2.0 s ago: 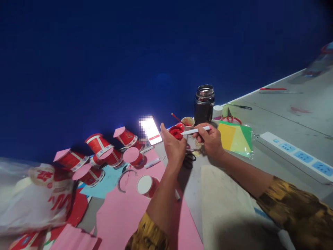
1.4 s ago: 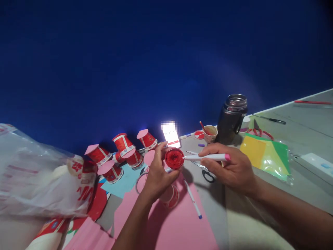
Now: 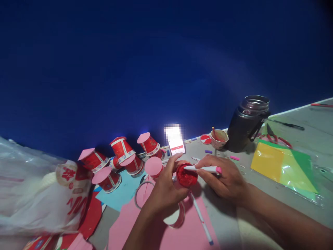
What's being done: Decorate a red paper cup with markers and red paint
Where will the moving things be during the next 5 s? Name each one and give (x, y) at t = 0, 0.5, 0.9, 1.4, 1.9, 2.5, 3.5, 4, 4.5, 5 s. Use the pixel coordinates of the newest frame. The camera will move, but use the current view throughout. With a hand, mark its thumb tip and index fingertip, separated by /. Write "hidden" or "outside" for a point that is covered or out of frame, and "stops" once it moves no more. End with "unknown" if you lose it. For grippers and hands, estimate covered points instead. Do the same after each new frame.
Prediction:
small jar of red paint: (187, 175) (189, 177) (188, 176) (189, 178) (186, 177) (190, 181) (189, 180) (191, 181) (190, 180) (188, 179)
white marker with pink end: (203, 169) (203, 170) (203, 172) (204, 175) (203, 180) (204, 182) (208, 178) (207, 181) (209, 177) (210, 183)
left hand: (189, 189)/(184, 156) (191, 190)/(186, 156) (190, 191)/(185, 156) (190, 195)/(186, 159) (189, 193)/(183, 157) (192, 198)/(188, 160) (191, 195)/(186, 159) (193, 198)/(188, 161) (193, 196)/(188, 161) (191, 194)/(184, 159)
right hand: (199, 169)/(196, 172) (199, 169)/(196, 175) (201, 172)/(199, 178) (200, 177)/(196, 180) (201, 183)/(198, 185) (199, 186)/(198, 189) (204, 177)/(202, 182) (202, 179)/(200, 185) (204, 179)/(199, 181) (207, 187)/(203, 190)

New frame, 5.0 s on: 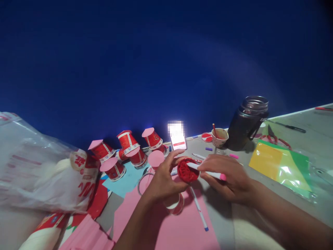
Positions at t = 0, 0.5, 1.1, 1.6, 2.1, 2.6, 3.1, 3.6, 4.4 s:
small jar of red paint: (188, 170) (187, 169) (185, 167) (188, 171) (189, 172) (187, 170) (188, 171) (180, 162) (199, 169)
white marker with pink end: (207, 171) (205, 175) (204, 175) (202, 172) (200, 177) (202, 174) (211, 164) (215, 146) (235, 158)
left hand: (189, 183)/(185, 152) (187, 181)/(184, 153) (186, 180)/(183, 153) (189, 186)/(184, 154) (191, 187)/(185, 153) (189, 184)/(184, 152) (190, 184)/(186, 154) (185, 175)/(176, 147) (205, 177)/(191, 155)
right hand: (203, 174)/(200, 177) (201, 176)/(196, 177) (199, 175)/(195, 178) (199, 176)/(194, 176) (198, 181)/(193, 182) (202, 175)/(199, 178) (206, 163)/(203, 169) (218, 134)/(217, 143) (242, 163)/(236, 159)

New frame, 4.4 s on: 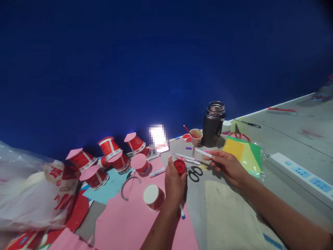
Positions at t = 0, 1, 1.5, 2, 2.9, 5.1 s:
red printed paper cup with white bottom: (154, 197) (154, 197) (154, 197) (154, 197) (151, 201) (159, 186)
right hand: (209, 157)/(207, 155) (205, 154)/(203, 153) (206, 152)/(205, 157) (207, 154)/(208, 160) (199, 159)/(198, 156) (200, 154)/(199, 155)

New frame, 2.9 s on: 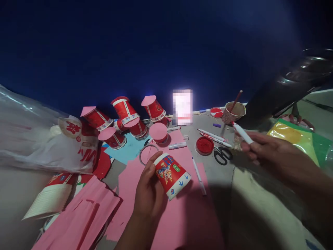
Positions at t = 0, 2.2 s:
white marker with pink end: (243, 135) (235, 133)
red printed paper cup with white bottom: (172, 175) (182, 162)
left hand: (154, 161)/(160, 153) (187, 171)/(163, 146)
right hand: (245, 143)/(237, 137) (235, 134)/(231, 134)

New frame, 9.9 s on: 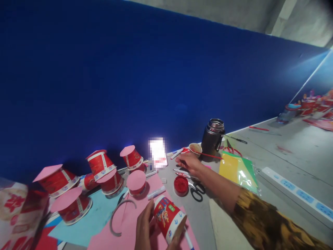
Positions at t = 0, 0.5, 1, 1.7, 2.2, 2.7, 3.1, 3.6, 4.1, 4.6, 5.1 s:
red printed paper cup with white bottom: hidden hidden (162, 208) (161, 212) (162, 213) (162, 214) (161, 214) (164, 216) (166, 219) (170, 227) (170, 227)
red paintbrush: (200, 153) (209, 155) (218, 151) (203, 176) (206, 180) (206, 182) stops
right hand: (175, 154)/(175, 154) (204, 155)/(203, 152) (211, 148)/(211, 152) (196, 176)/(195, 180) (195, 183)/(196, 187) (196, 187)/(197, 189) (196, 186)/(197, 188) (197, 187)/(198, 189) (197, 189)/(197, 191) stops

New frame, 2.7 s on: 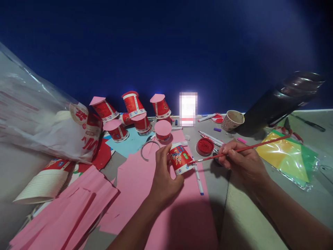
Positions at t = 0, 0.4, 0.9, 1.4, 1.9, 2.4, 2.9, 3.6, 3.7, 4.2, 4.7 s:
red printed paper cup with white bottom: (181, 159) (180, 159) (182, 161) (184, 164) (186, 171) (186, 170) (187, 171) (187, 170) (187, 171) (187, 171) (185, 166)
left hand: (180, 173)/(173, 144) (180, 173)/(173, 144) (184, 172)/(175, 146) (195, 174)/(179, 148) (190, 179)/(180, 150) (197, 181)/(179, 148) (195, 182)/(179, 148) (199, 181)/(179, 147) (199, 182)/(179, 147) (199, 181)/(179, 147) (198, 178)/(176, 145)
right hand: (228, 150)/(225, 153) (228, 149)/(226, 153) (230, 151)/(227, 153) (230, 152)/(227, 154) (233, 153)/(229, 155) (233, 154)/(229, 156) (231, 154)/(228, 156) (232, 153)/(229, 156) (232, 154)/(228, 157) (234, 152)/(231, 155) (238, 151)/(234, 154)

